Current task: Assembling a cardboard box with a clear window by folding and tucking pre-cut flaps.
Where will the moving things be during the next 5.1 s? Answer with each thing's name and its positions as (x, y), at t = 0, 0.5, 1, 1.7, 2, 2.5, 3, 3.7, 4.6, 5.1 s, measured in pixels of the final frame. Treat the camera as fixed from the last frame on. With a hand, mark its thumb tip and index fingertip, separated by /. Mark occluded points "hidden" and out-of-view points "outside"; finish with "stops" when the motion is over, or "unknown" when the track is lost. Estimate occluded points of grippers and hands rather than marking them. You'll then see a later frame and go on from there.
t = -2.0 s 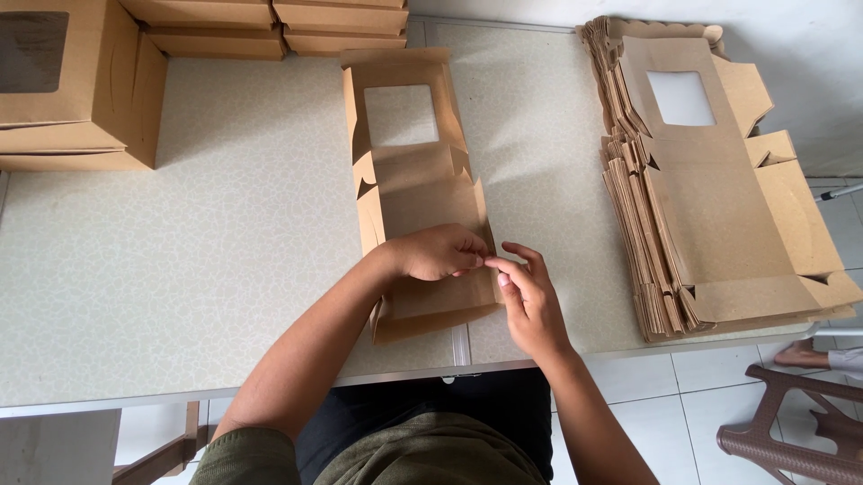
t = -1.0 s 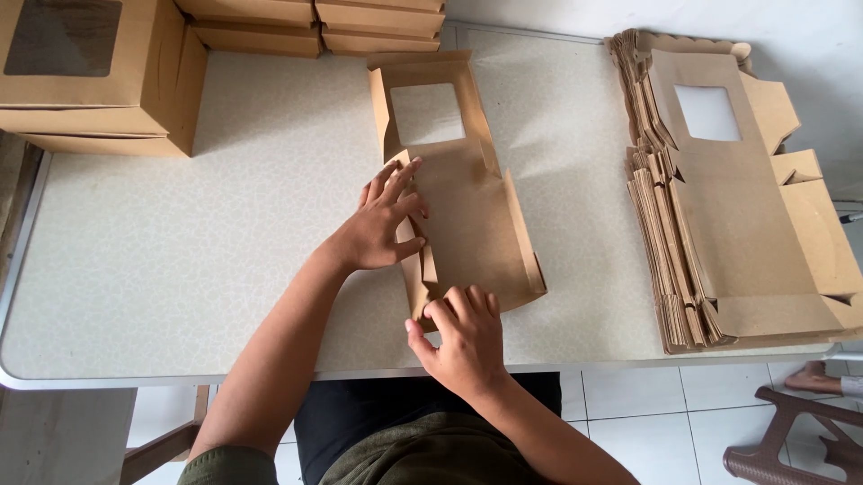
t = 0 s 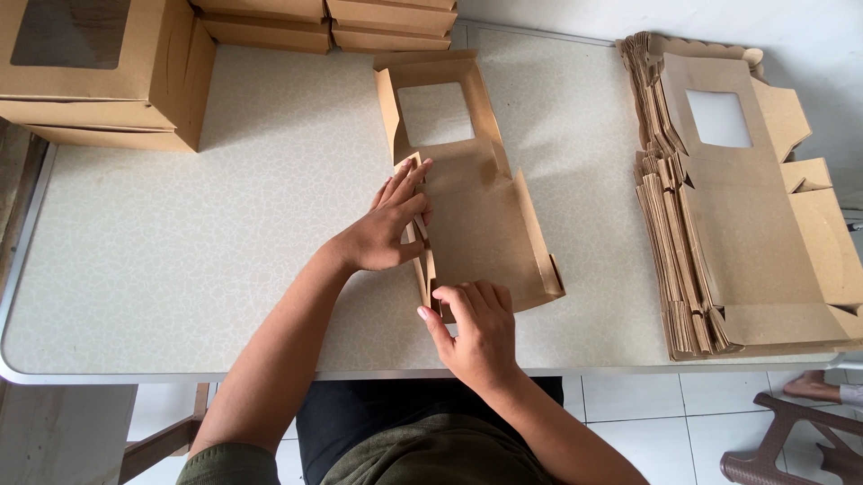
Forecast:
brown cardboard box with clear window: (465, 186) (454, 191) (440, 198) (440, 195) (439, 196) (435, 188) (432, 183) (424, 183) (428, 172) (439, 168)
left hand: (422, 249)/(423, 227) (402, 233)/(396, 227) (455, 264)/(445, 214) (434, 251)/(430, 196) (462, 280)/(453, 225) (460, 290)/(450, 295) (467, 290)/(458, 292) (372, 215)/(360, 160) (353, 166)/(365, 179) (371, 156)/(368, 171)
right hand: (424, 308)/(434, 298) (540, 176)/(534, 168) (504, 196)/(495, 163) (513, 187)/(498, 157) (506, 191)/(490, 185) (495, 204)/(485, 203) (485, 224)/(473, 223) (480, 232)/(478, 236) (488, 221)/(477, 225) (504, 200)/(482, 198)

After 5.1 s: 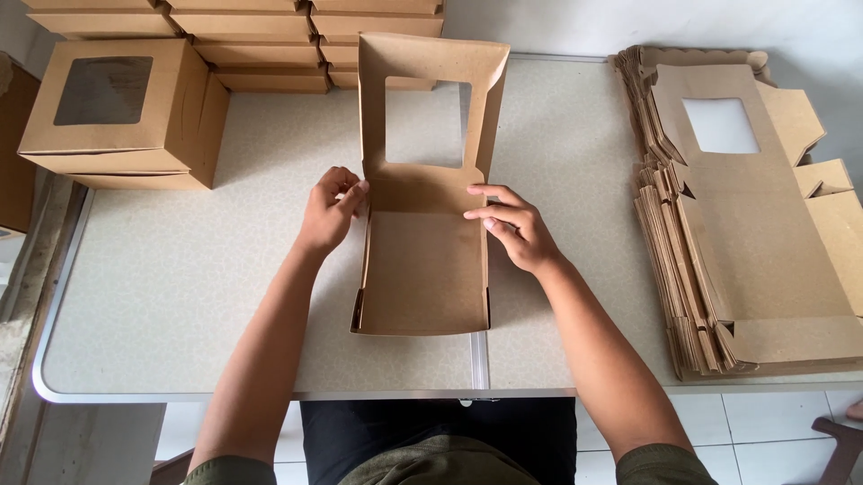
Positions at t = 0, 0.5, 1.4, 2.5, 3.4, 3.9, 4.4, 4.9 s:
brown cardboard box with clear window: (426, 193) (426, 191) (416, 200) (441, 182) (430, 171) (418, 170) (434, 177) (454, 181)
left hand: (362, 185)/(361, 199) (365, 196)/(386, 187) (354, 192)/(367, 160) (373, 239)/(379, 226) (446, 254)/(443, 250) (446, 249)/(447, 246) (417, 211)/(433, 201) (402, 199)/(411, 186)
right hand: (490, 220)/(469, 220) (488, 217)/(470, 212) (481, 218)/(465, 208) (483, 210)/(474, 204) (464, 221)/(454, 216) (463, 229)/(448, 228) (484, 211)/(485, 230) (505, 207)/(487, 207)

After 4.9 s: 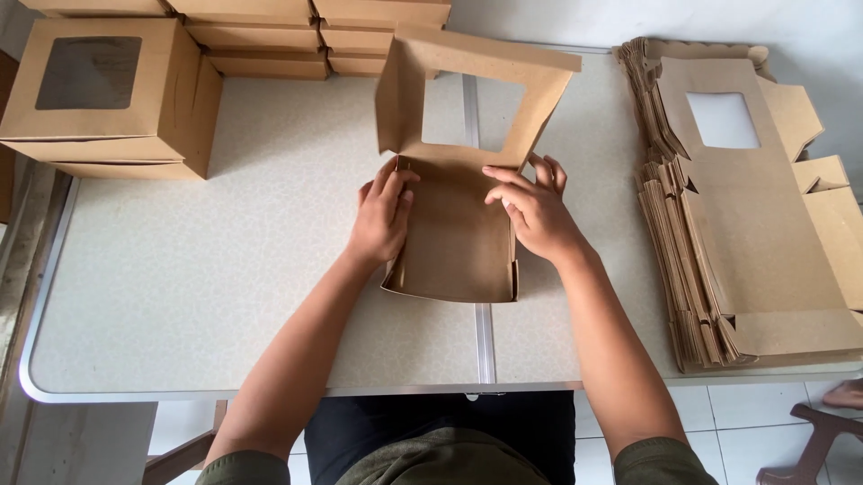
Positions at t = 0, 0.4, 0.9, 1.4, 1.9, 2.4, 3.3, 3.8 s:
left hand: (408, 193)/(417, 180) (408, 196)/(417, 168) (392, 195)/(413, 162) (403, 185)/(408, 160) (396, 184)/(412, 170) (403, 202)/(414, 176) (386, 197)/(410, 173) (385, 200)/(409, 176)
right hand: (511, 201)/(493, 202) (452, 209)/(453, 213) (405, 199)/(415, 191) (412, 206)/(410, 195) (406, 206)/(406, 194) (420, 206)/(416, 189) (528, 206)/(527, 170) (528, 193)/(532, 170)

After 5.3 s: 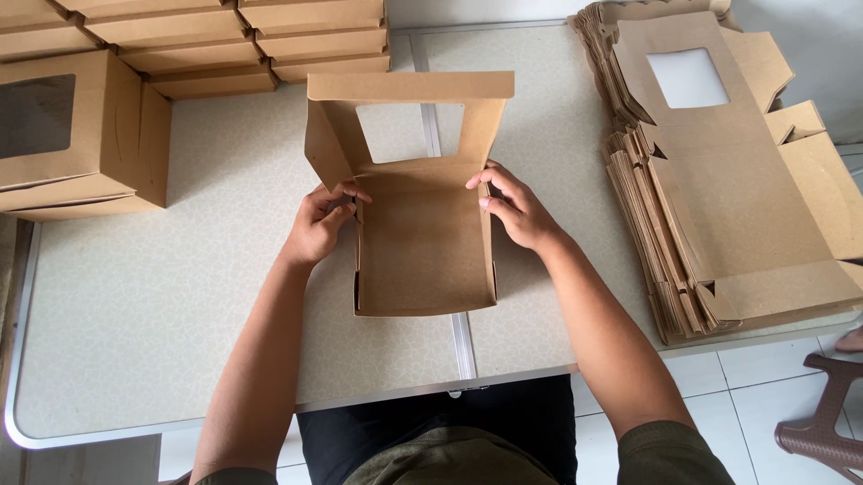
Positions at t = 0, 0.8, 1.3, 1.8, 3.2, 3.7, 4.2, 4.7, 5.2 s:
brown cardboard box with clear window: (421, 193) (418, 192) (418, 192) (414, 186) (436, 212) (435, 230) (416, 236) (420, 223) (429, 219)
left hand: (351, 207)/(369, 198) (361, 200)/(374, 194) (366, 204)/(372, 194) (360, 201)/(359, 191) (354, 193)/(346, 179) (350, 192)/(358, 172) (350, 200)/(355, 177) (345, 196)/(348, 173) (353, 194)/(357, 168)
right hand: (482, 202)/(474, 193) (479, 194)/(473, 197) (484, 185)/(495, 181) (481, 149)/(510, 137) (480, 173)/(485, 134) (474, 191)/(475, 153) (485, 183)/(468, 164) (480, 215)/(490, 145) (491, 191)/(487, 161)

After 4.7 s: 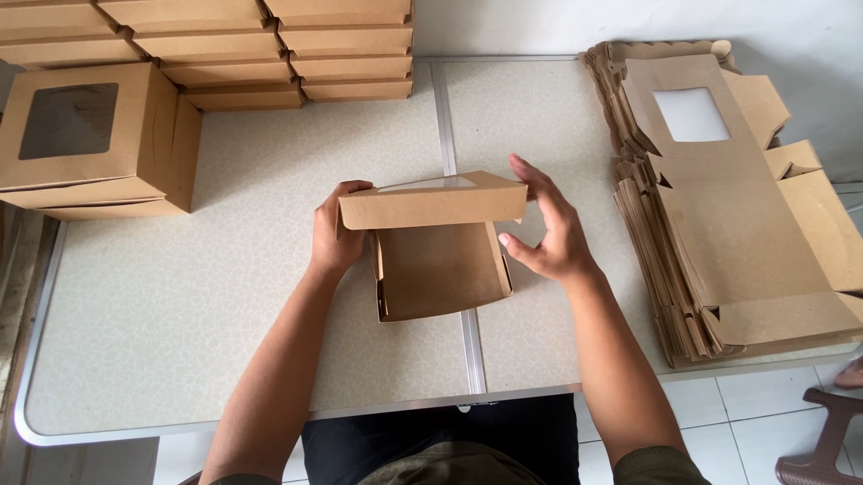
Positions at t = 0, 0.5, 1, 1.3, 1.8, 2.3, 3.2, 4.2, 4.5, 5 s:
brown cardboard box with clear window: (437, 238) (449, 234) (449, 230) (458, 229) (463, 229) (467, 221) (462, 214) stops
left hand: (367, 210)/(371, 188) (376, 208)/(381, 183) (384, 214)/(377, 180) (376, 259)/(378, 186) (385, 249)/(387, 187) (395, 254)/(390, 180) (388, 229)/(386, 178) (391, 224)/(382, 171) (412, 277)/(393, 177) (414, 250)/(384, 168)
right hand: (499, 232)/(512, 167) (510, 210)/(507, 181) (508, 200)/(497, 180) (519, 197)/(510, 174) (519, 194)/(511, 172) (532, 184)/(518, 162) (530, 190)/(514, 161) stops

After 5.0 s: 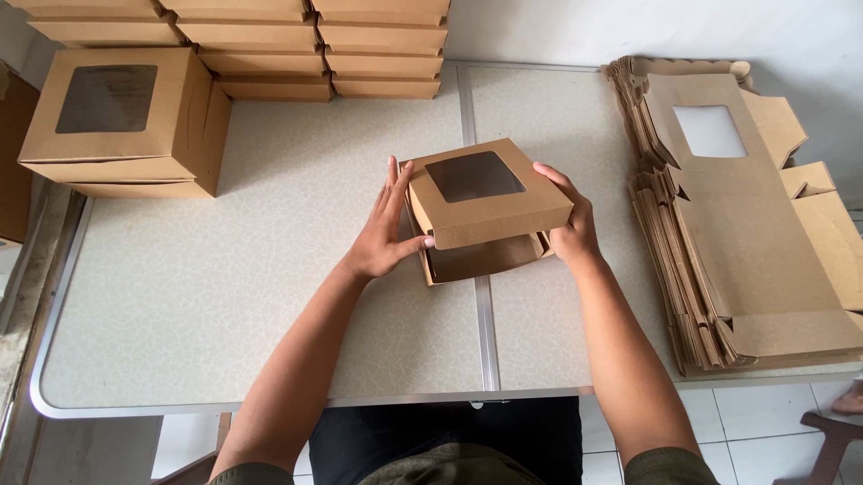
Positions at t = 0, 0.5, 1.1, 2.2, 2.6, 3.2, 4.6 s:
brown cardboard box with clear window: (484, 209) (484, 206) (479, 203) (476, 198) (467, 191) (449, 171) (445, 168)
left hand: (441, 244)/(414, 163) (439, 243)/(409, 168) (427, 246)/(407, 169) (424, 270)/(406, 173) (423, 265)/(410, 166) (391, 209)/(362, 136) (438, 226)/(412, 166)
right hand: (550, 192)/(537, 164) (548, 190)/(537, 163) (544, 193)/(534, 165) (533, 200)/(533, 168) (517, 211)/(525, 169) (504, 226)/(498, 187) (467, 240)/(461, 207)

